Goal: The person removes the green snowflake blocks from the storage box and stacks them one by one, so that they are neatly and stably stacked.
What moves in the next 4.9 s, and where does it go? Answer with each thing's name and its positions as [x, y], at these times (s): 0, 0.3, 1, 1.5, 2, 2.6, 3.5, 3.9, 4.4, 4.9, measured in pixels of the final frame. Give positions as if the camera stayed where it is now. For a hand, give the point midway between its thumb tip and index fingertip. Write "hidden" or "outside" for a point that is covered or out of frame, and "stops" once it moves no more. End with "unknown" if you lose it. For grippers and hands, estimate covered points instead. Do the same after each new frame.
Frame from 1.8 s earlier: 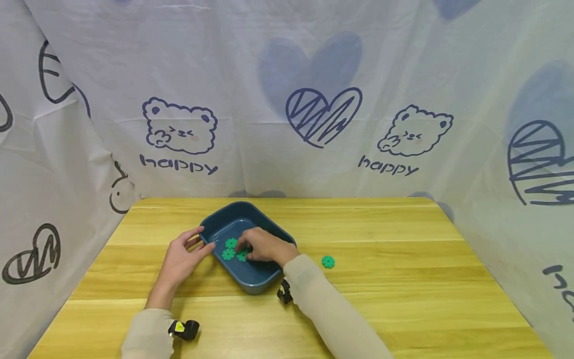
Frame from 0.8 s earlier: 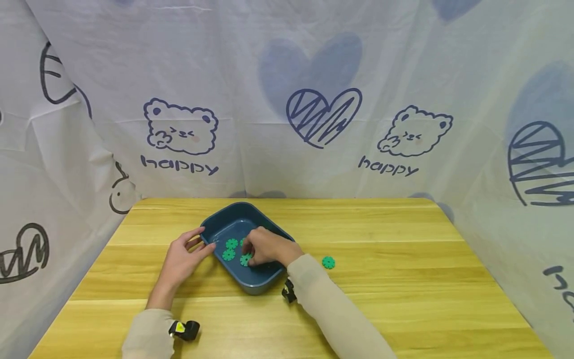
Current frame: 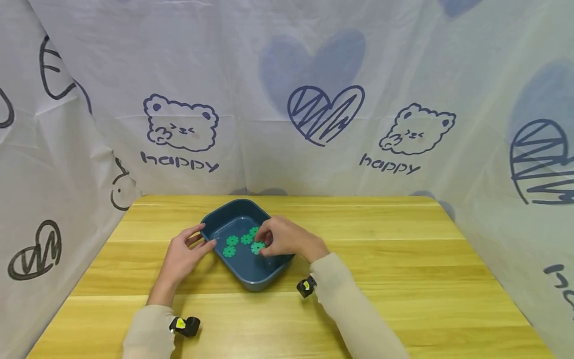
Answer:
green snowflake block: [257, 248] [271, 245] [299, 246] [314, 250] [322, 255] [328, 257] stops
right hand: [257, 246] [270, 244] [297, 244] [310, 248] [317, 252] [323, 253] stops

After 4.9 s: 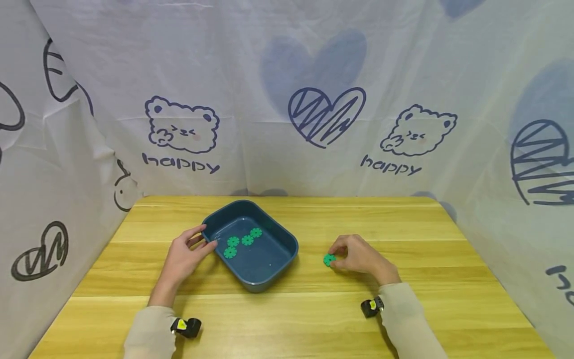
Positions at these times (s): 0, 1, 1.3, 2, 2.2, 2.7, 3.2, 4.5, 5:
right hand: [324, 257] [292, 235] [270, 231] [231, 230] [227, 233] [228, 241] [228, 247] [230, 249] [231, 239]

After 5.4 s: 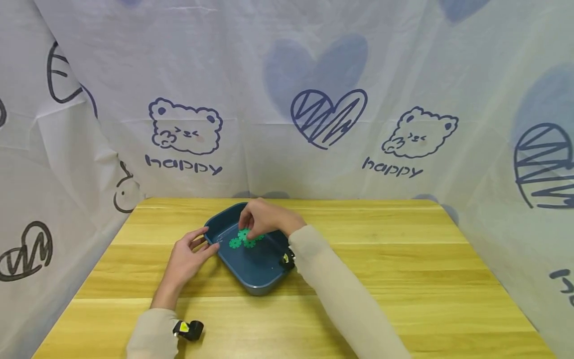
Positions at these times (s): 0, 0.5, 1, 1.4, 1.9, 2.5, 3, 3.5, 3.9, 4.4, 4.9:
green snowflake block: [244, 235] [268, 234] [295, 238] [309, 243] [323, 249] [328, 256] [330, 257] stops
right hand: [244, 232] [268, 232] [292, 236] [306, 241] [320, 247] [325, 253] [326, 255] stops

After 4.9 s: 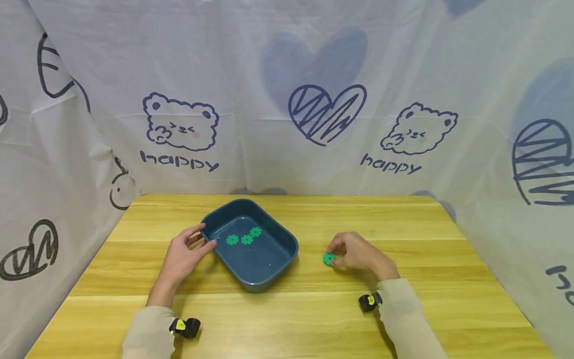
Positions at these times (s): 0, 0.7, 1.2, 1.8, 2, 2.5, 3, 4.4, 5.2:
right hand: [324, 256] [323, 255] [314, 242] [276, 229] [263, 226] [243, 225] [230, 228] [231, 240] [233, 240]

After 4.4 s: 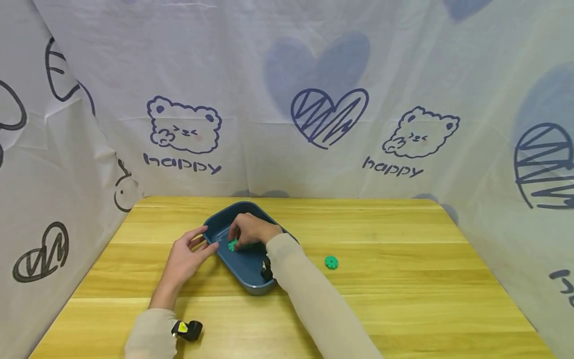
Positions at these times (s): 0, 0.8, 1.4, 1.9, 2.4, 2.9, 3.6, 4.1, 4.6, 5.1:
green snowflake block: [233, 245] [234, 247] [241, 231] [256, 229] [281, 237] [306, 246] [327, 255] [330, 258] stops
right hand: [233, 242] [235, 243] [242, 229] [256, 226] [279, 236] [303, 245] [322, 254] [325, 256] stops

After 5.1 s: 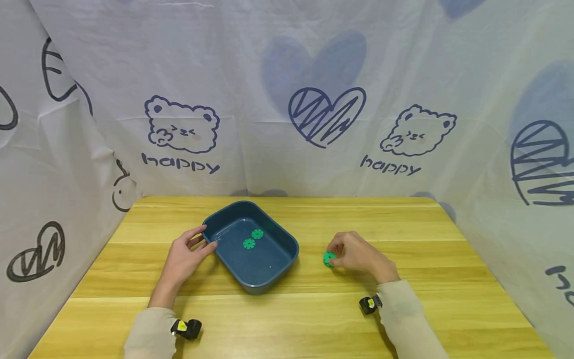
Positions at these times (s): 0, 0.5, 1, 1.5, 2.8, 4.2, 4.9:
right hand: [324, 255] [323, 256] [324, 256] [324, 256] [321, 258] [305, 240] [267, 232]

